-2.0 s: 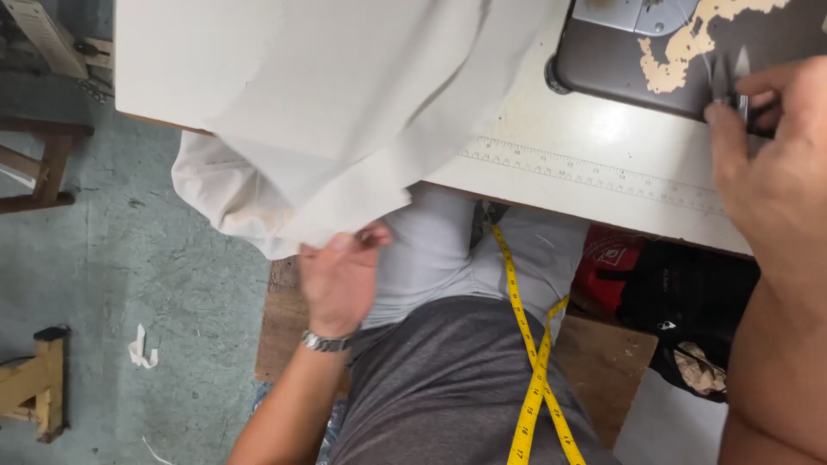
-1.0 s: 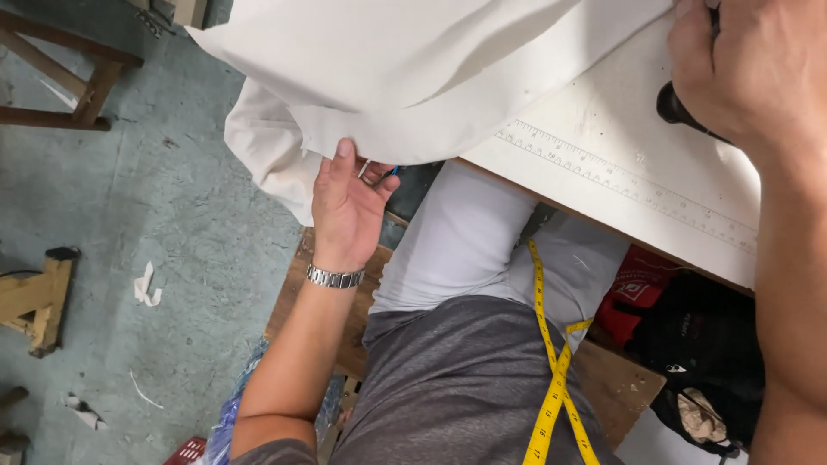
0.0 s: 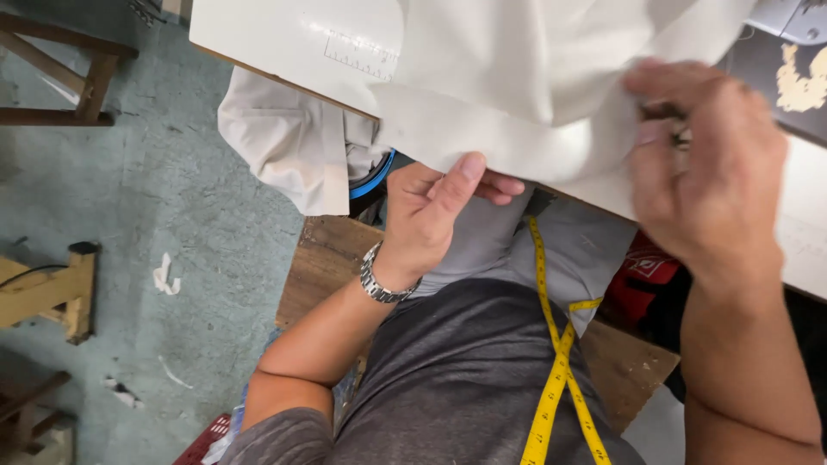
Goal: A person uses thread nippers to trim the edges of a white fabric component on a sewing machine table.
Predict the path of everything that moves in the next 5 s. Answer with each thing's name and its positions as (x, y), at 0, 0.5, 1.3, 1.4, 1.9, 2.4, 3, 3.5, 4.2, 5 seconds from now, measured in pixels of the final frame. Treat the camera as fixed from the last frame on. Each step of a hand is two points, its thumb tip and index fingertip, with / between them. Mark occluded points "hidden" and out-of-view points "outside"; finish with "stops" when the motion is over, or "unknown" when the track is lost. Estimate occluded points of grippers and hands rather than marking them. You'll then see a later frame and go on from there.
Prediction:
white fabric piece: (530, 84) (573, 108) (613, 128) (616, 132) (625, 135) (628, 137) (620, 137) (624, 144) (609, 147) (608, 154)
dark metal thread nippers: (672, 125) (650, 222) (694, 268) (686, 269) (685, 263) (683, 261) (674, 258) (667, 281) stops
left hand: (479, 164)/(500, 191) (568, 202)/(586, 215) (630, 224)/(630, 226) (632, 227)/(631, 227) (637, 228)/(637, 227) (641, 226)/(639, 232) (635, 227)/(634, 230) (638, 228)/(646, 223) (626, 236)/(625, 237) (623, 239)/(622, 241)
right hand: (660, 119)/(649, 84) (618, 210)/(641, 205) (674, 246)/(681, 236) (667, 246)/(676, 236) (668, 244)/(677, 234) (667, 243)/(676, 232) (665, 243)/(679, 234) (636, 248)/(678, 247) (647, 254)/(654, 246) (645, 255)/(658, 253)

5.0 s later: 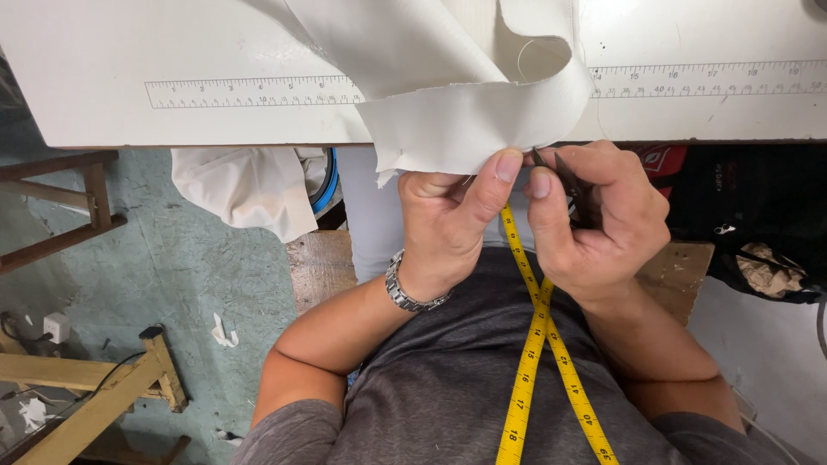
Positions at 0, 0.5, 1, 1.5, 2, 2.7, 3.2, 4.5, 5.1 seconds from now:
white fabric piece: (459, 78) (461, 80) (467, 87) (469, 91) (469, 93) (470, 99) (470, 98) (471, 103) (466, 95)
left hand: (512, 163)/(518, 164) (513, 163)/(520, 164) (519, 170)/(525, 173) (518, 174)/(528, 181) (519, 175)/(531, 187) (521, 178)/(535, 189) (520, 176)/(521, 209) (525, 183)/(532, 204) (523, 173)/(530, 176)
right hand: (542, 171)/(559, 163) (543, 171)/(551, 163) (539, 166)/(549, 164) (565, 189)/(559, 195) (559, 186)/(557, 190) (564, 183)/(560, 187) (558, 185)/(555, 192) (557, 189)/(554, 197) (564, 182)/(558, 183)

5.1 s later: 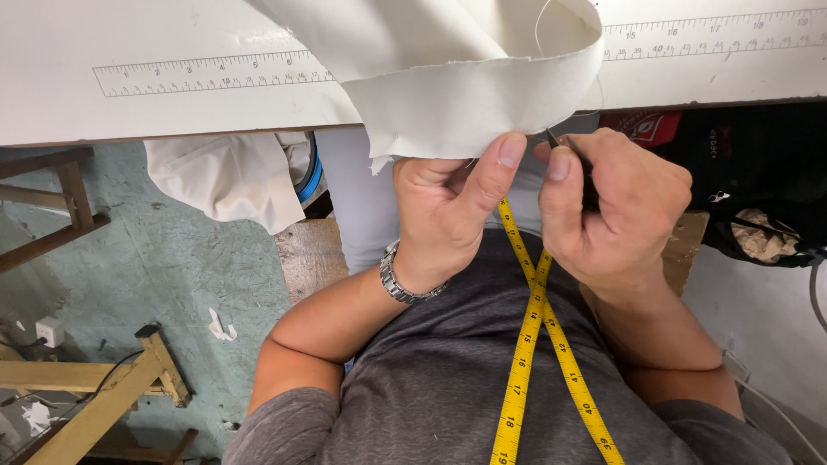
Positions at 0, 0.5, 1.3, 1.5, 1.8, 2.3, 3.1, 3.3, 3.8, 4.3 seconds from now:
white fabric piece: (450, 65) (449, 66) (450, 69) (438, 76) (414, 57) (394, 41) (314, 53) (320, 55) (373, 20) (381, 26)
dark metal thread nippers: (580, 168) (581, 167) (589, 171) (642, 160) (566, 147) (525, 162) (486, 65) (470, 40) (550, 126) (546, 131)
left hand: (516, 148)/(523, 151) (517, 149)/(523, 153) (516, 151)/(523, 154) (503, 161)/(503, 155) (472, 243)/(469, 215) (444, 236)/(417, 230) (400, 161)/(391, 119) (402, 152)/(384, 101) (443, 112)/(423, 70) (469, 121)/(450, 96)
right hand: (559, 156)/(552, 158) (561, 154)/(555, 156) (575, 157)/(557, 155) (564, 159)/(606, 64) (503, 128)/(523, 128) (514, 112)/(508, 131) (421, 114)/(436, 90) (404, 80)/(430, 73) (515, 112)/(527, 100) (509, 120)/(520, 105)

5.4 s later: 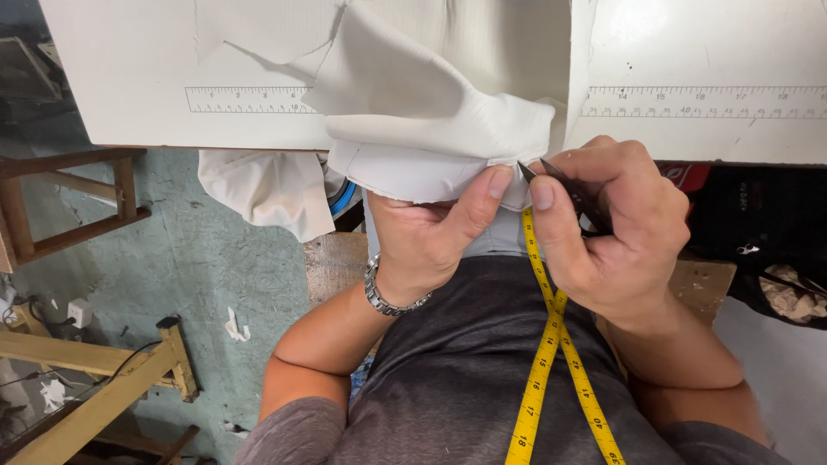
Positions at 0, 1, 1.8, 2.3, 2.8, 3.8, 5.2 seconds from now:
white fabric piece: (433, 93) (437, 105) (444, 110) (427, 106) (423, 110) (434, 70) (498, 52)
dark metal thread nippers: (571, 195) (610, 224) (679, 206) (621, 302) (653, 190) (595, 59) (626, 195)
left hand: (504, 174)/(485, 145) (516, 181)/(502, 159) (514, 184)/(505, 160) (483, 165)/(469, 132) (479, 190)/(467, 147) (441, 143)/(436, 148) (574, 145)/(565, 134)
right hand: (540, 180)/(556, 175) (565, 204)/(568, 195) (568, 179)/(603, 151) (550, 282)/(551, 286) (544, 157)/(562, 159) (521, 71)/(535, 45) (588, 176)/(588, 162)

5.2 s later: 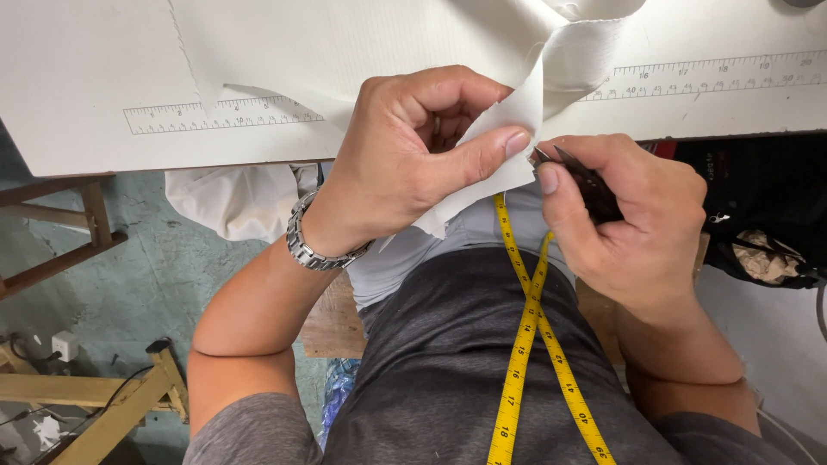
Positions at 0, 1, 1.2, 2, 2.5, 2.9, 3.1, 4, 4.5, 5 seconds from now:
white fabric piece: (439, 52) (405, 69) (401, 71) (406, 81) (369, 50) (373, 87) (393, 85) (399, 104) stops
dark metal thread nippers: (584, 183) (645, 155) (631, 168) (584, 196) (541, 140) (516, 225) (592, 215) (539, 194) (540, 195) (554, 191)
left hand: (525, 140)/(516, 129) (522, 151)/(502, 143) (516, 153)/(499, 147) (519, 165)/(509, 155) (408, 223)/(407, 218) (401, 172)/(432, 154) (464, 180)/(464, 158) (472, 183)/(464, 159) (478, 184)/(475, 164) (482, 187)/(476, 163)
right hand: (546, 167)/(546, 153) (598, 141)/(609, 131) (571, 170)/(582, 138) (532, 184)/(552, 171) (494, 85)/(503, 80) (518, 148)/(494, 151) (537, 216)/(564, 174) (499, 188)/(510, 173) (498, 189)/(510, 172) (511, 185)/(522, 172)

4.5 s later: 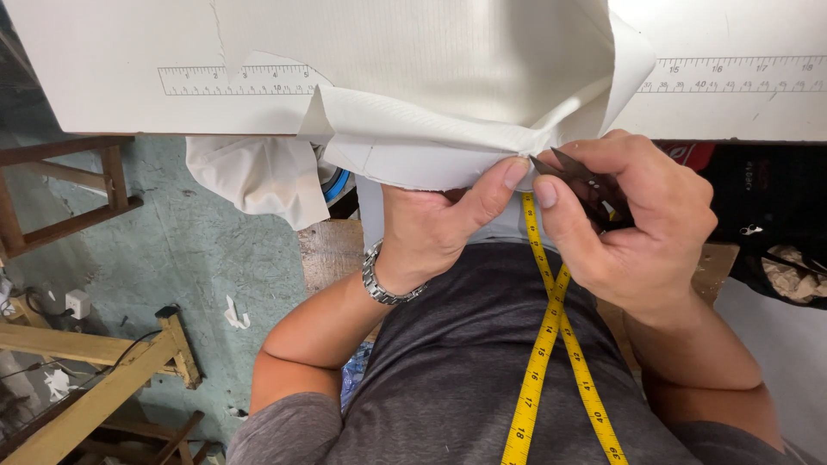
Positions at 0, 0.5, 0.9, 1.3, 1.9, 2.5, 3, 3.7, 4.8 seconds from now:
white fabric piece: (446, 80) (448, 83) (449, 86) (450, 89) (450, 91) (452, 92) (453, 92) (457, 94) (441, 99)
dark metal thread nippers: (587, 186) (603, 183) (591, 190) (600, 187) (590, 192) (592, 194) (595, 198) (640, 192) (622, 176)
left hand: (522, 170)/(519, 149) (525, 173)/(520, 147) (526, 173)/(523, 152) (528, 176)/(525, 150) (530, 178)/(528, 158) (529, 178)/(526, 160) (534, 178)/(529, 160) (539, 182)/(530, 156) (529, 176)/(530, 158)
right hand: (542, 176)/(555, 160) (557, 174)/(568, 161) (544, 178)/(559, 164) (556, 171)/(571, 161) (546, 178)/(559, 165) (546, 179)/(561, 169) (552, 178)/(565, 173) (566, 163)/(606, 156) (566, 164)/(656, 124)

